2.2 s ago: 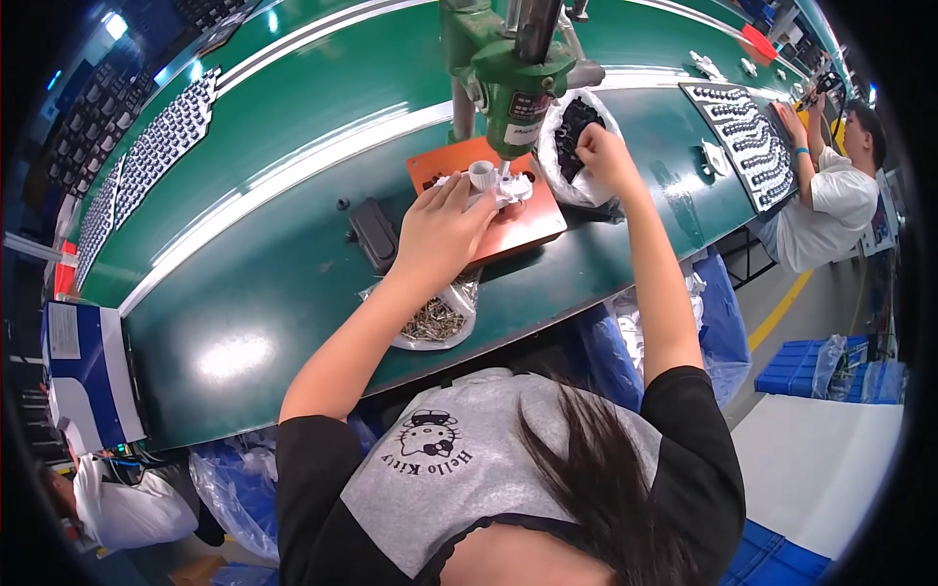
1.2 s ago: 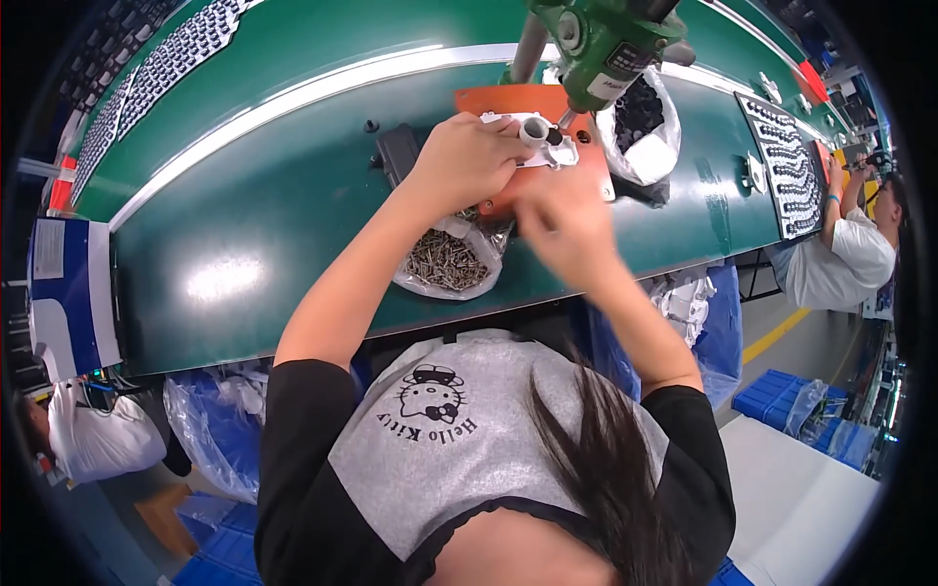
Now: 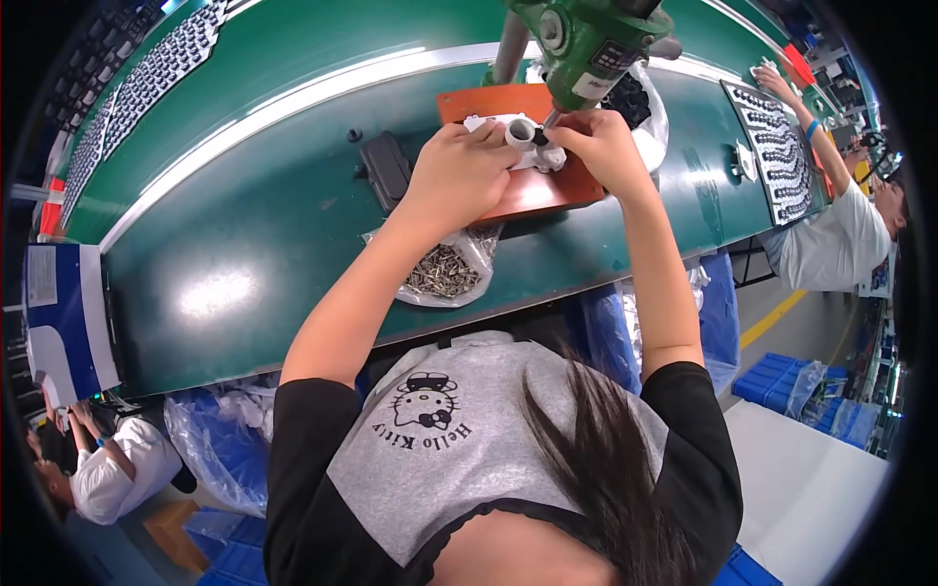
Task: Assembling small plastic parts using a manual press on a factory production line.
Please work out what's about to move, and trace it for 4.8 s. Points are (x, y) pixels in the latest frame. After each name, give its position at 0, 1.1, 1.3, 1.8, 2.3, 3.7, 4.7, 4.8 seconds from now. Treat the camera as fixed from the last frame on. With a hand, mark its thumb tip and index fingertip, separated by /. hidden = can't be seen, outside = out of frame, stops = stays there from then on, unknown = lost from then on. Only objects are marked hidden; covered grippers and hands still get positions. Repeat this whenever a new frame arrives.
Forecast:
metal press lever with red knob: hidden (697, 155) (737, 152) (692, 15) outside outside hidden hidden
white plastic housing with tube: (520, 142) (526, 136) (554, 140) (495, 114) (461, 15) stops
white plastic housing with tube: hidden hidden hidden hidden hidden (378, 204) (503, 190) (513, 184)
white plastic cover with round hole: (744, 161) (744, 161) (744, 161) (744, 161) (746, 164) (457, 249) (530, 194) (538, 188)
left hand: (500, 166)/(504, 158) (486, 175)/(503, 160) (488, 169)/(498, 145) (467, 112)/(452, 103) (116, 313)/(111, 312) (399, 233)/(332, 172) (501, 248)/(483, 201) (505, 247)/(495, 195)
right hand: (554, 131)/(555, 130) (737, 328)/(715, 307) (812, 336)/(773, 289) (695, 91)/(710, 84) (733, 169)/(750, 172) (479, 299)/(471, 214) (539, 194)/(512, 159) (557, 183)/(522, 156)

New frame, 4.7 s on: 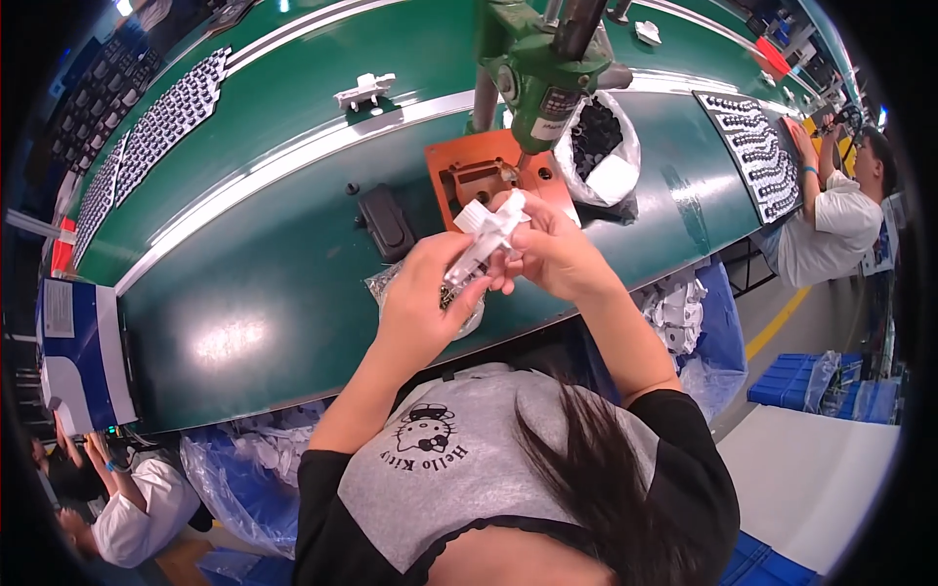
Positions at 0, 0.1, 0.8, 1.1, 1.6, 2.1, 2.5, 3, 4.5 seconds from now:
white plastic housing with tube: (481, 231) (489, 226) (506, 182) stops
small black plastic insert: hidden hidden hidden (588, 136) (521, 177) stops
left hand: (483, 283)/(463, 243) (487, 282)/(474, 237) (493, 218)/(501, 194) (481, 214)/(489, 195) (484, 214)/(492, 197) (474, 209)/(493, 192) (484, 210)/(499, 195) (483, 212)/(496, 196) (493, 213)/(493, 202)
right hand: (511, 232)/(488, 202) (527, 220)/(496, 199) (574, 126)/(579, 116) (597, 142)/(593, 135) (524, 173)/(523, 172) (516, 214)/(525, 197) (436, 314)/(422, 299) (529, 215)/(531, 201) (542, 162)/(539, 147)

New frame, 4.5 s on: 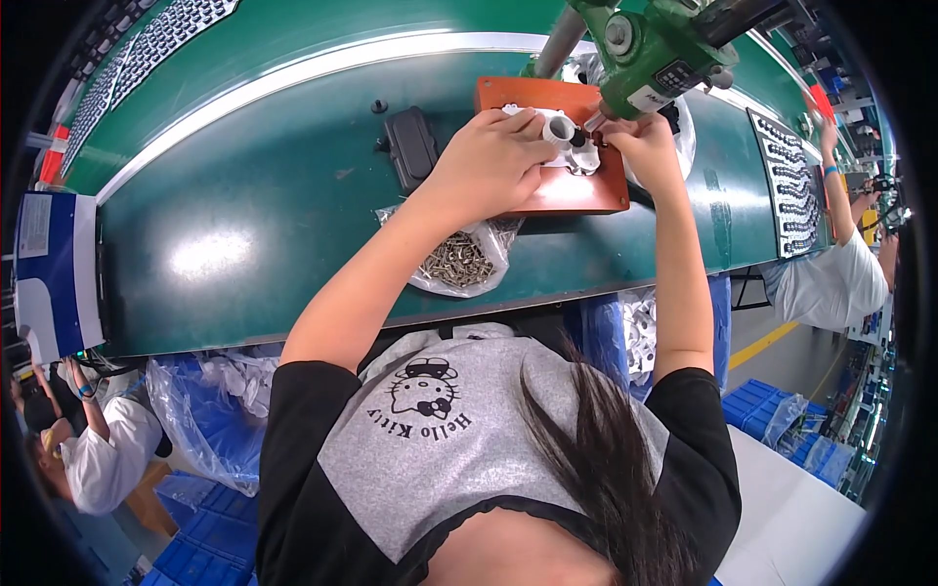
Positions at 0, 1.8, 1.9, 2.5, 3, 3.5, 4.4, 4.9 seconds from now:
metal press lever with red knob: hidden hidden hidden hidden hidden (736, 200) (745, 43) outside
white plastic housing with tube: (558, 139) (561, 136) (561, 137) (562, 135) (572, 141) (583, 147) outside outside
left hand: (543, 167)/(545, 155) (540, 164)/(541, 155) (541, 165)/(541, 156) (536, 164)/(548, 152) (534, 160)/(546, 148) (535, 167)/(541, 148) (417, 19)/outside (259, 367)/(250, 384)
right hand: (602, 128)/(601, 112) (588, 130)/(590, 121) (587, 130)/(589, 122) (584, 158)/(583, 137) outside (744, 372)/(725, 349) (682, 267)/(681, 263) (628, 270)/(631, 267)

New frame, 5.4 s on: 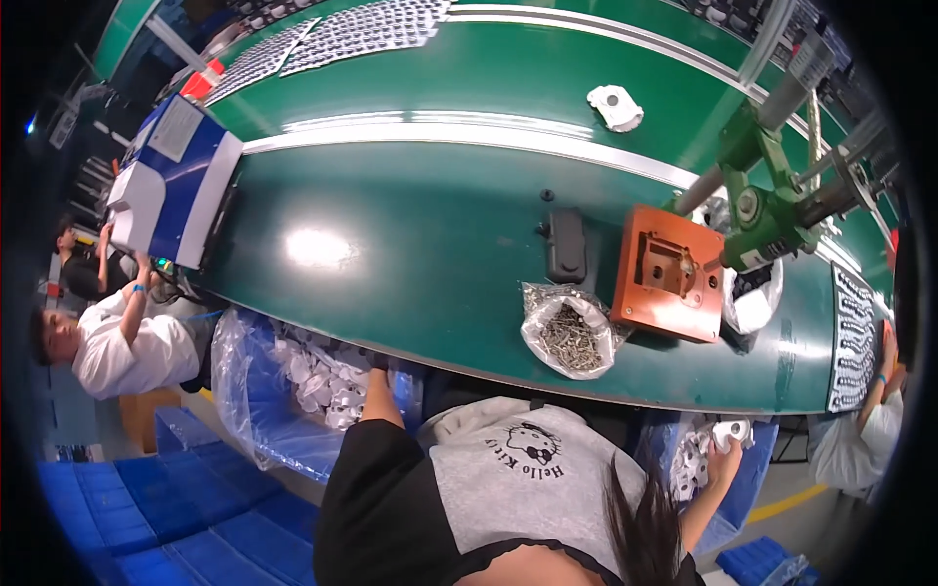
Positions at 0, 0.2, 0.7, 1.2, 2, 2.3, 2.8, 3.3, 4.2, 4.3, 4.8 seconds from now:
white plastic housing with tube: hidden hidden (452, 330) (630, 307) (679, 274) (689, 268) (695, 273) (679, 267) stops
white plastic cover with round hole: (731, 434) (757, 440) (713, 372) (659, 314) (680, 302) (683, 307) hidden hidden hidden hidden hidden
small black plastic insert: hidden hidden hidden hidden hidden hidden hidden (752, 251) (691, 272) stops
left hand: (364, 346)/(354, 345) (361, 355)/(356, 349) (399, 367)/(398, 321) (624, 310)/(639, 271) (653, 330)/(641, 271) (653, 311)/(637, 276) (667, 280)/(676, 275) (658, 288)/(665, 272) (644, 273)/(665, 272) stops
right hand: (729, 435)/(729, 428) (752, 454)/(755, 438) (756, 391)/(714, 333) (641, 344)/(690, 277) (657, 336)/(691, 286) (682, 352)/(693, 300) (737, 261)/(739, 252) (750, 253)/(751, 249) (622, 328)/(627, 319) (578, 346)/(578, 334) (574, 330)/(577, 321)

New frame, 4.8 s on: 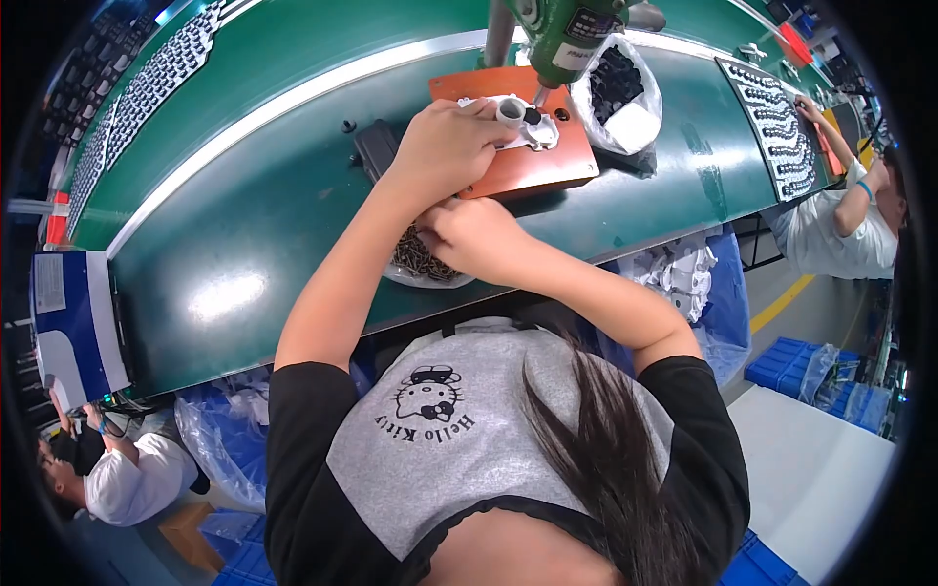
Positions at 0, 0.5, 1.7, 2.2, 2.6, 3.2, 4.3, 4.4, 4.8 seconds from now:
metal press lever with red knob: hidden hidden hidden (687, 117) (675, 48) outside stops
white plastic housing with tube: (513, 120) (509, 118) (504, 117) (504, 118) (525, 112) outside stops
white plastic cover with round hole: hidden hidden hidden hidden hidden hidden (713, 276) (731, 270) (684, 200)
left hand: (482, 138)/(508, 134) (491, 149)/(505, 138) (492, 151)/(513, 130) (485, 155)/(498, 138) (501, 126)/(506, 88) (336, 87)/(320, 65) (285, 375)/(290, 377) (288, 374)/(295, 375) (276, 416)/(272, 415)
right hand: (437, 240)/(435, 229) (545, 105)/(547, 97) outside (764, 303)/(745, 279) unknown

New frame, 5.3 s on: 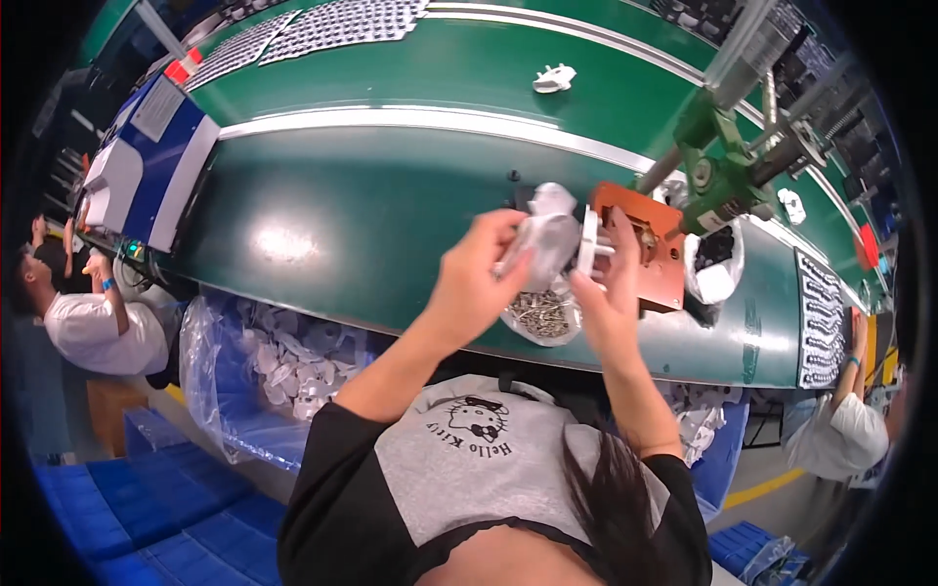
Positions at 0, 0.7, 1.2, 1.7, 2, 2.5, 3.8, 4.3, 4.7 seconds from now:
white plastic housing with tube: (541, 239) (627, 250) (652, 239) (639, 241) stops
white plastic cover with round hole: (591, 245) (638, 265) hidden hidden hidden hidden hidden hidden hidden
small black plastic insert: hidden hidden hidden (717, 217) (698, 225) (653, 244) stops
left hand: (519, 255)/(508, 217) (620, 294)/(615, 270) (628, 255)/(639, 248) (615, 263)/(619, 252) (611, 261)/(624, 250) (610, 252)/(623, 246) stops
right hand: (575, 275)/(614, 211) (655, 278)/(659, 235) (714, 224)/(716, 215) (716, 227)/(718, 214) (655, 250)/(658, 239) (647, 266)/(651, 255) (663, 241)/(664, 232) (657, 263)/(657, 247) (785, 163)/(772, 151)

